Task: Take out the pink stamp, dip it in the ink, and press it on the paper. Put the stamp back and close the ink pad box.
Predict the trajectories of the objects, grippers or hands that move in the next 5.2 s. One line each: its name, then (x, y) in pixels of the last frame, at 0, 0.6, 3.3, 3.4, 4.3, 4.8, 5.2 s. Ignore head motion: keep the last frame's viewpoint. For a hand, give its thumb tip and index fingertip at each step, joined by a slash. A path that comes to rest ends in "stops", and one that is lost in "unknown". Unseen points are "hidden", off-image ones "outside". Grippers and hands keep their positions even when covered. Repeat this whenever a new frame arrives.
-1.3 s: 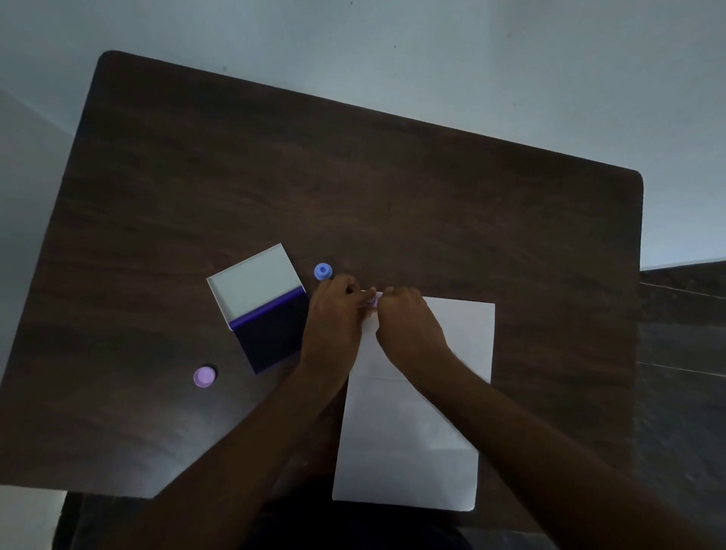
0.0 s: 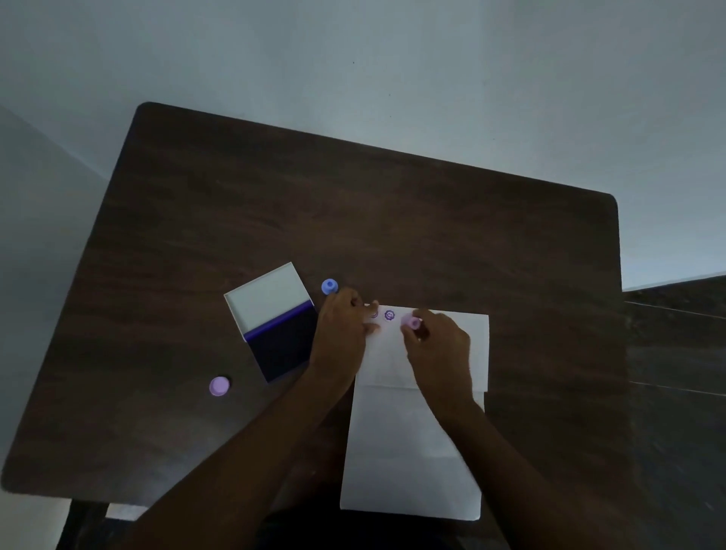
small pink stamp: (412, 323) (420, 342) hidden (288, 385) (362, 297) (352, 288) (348, 294)
round pink stamp cap: (219, 386) (219, 386) (266, 397) (270, 394) (357, 302) (350, 292) (349, 293)
left hand: (382, 324)/(374, 308) (371, 320)/(360, 288) (271, 407)/(264, 384) (275, 402)/(267, 391) (315, 333)/(304, 312) (312, 319)/(307, 305) (243, 323)/(243, 315)
right hand: (412, 317)/(407, 336) (419, 332)/(416, 350) unknown

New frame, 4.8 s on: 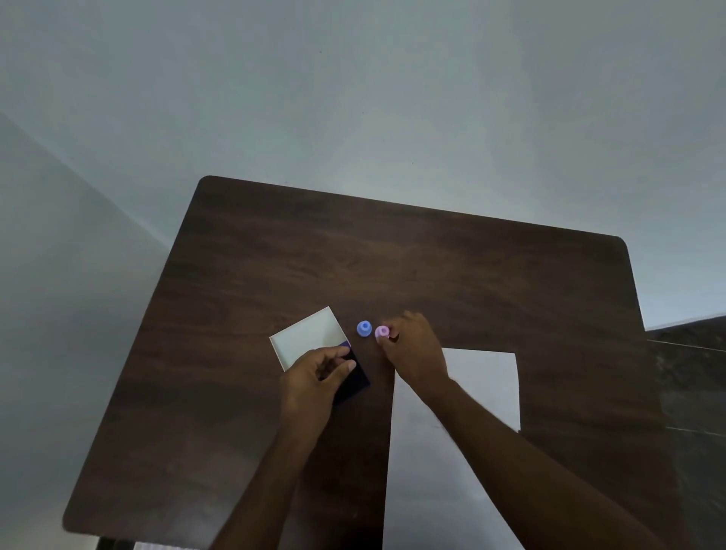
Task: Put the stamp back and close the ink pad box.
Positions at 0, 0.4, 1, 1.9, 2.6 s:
ink pad box with white lid: (314, 340) (314, 340) (308, 359) (330, 381) (332, 386)
left hand: (349, 361)/(344, 349) (287, 367)/(287, 359) (276, 362)/(270, 343) (273, 409)/(277, 391) (294, 420)/(293, 405)
right hand: (381, 324)/(385, 339) (363, 342)/(364, 326) (325, 343)/(329, 317) (372, 365)/(366, 336) (372, 376)/(369, 358)

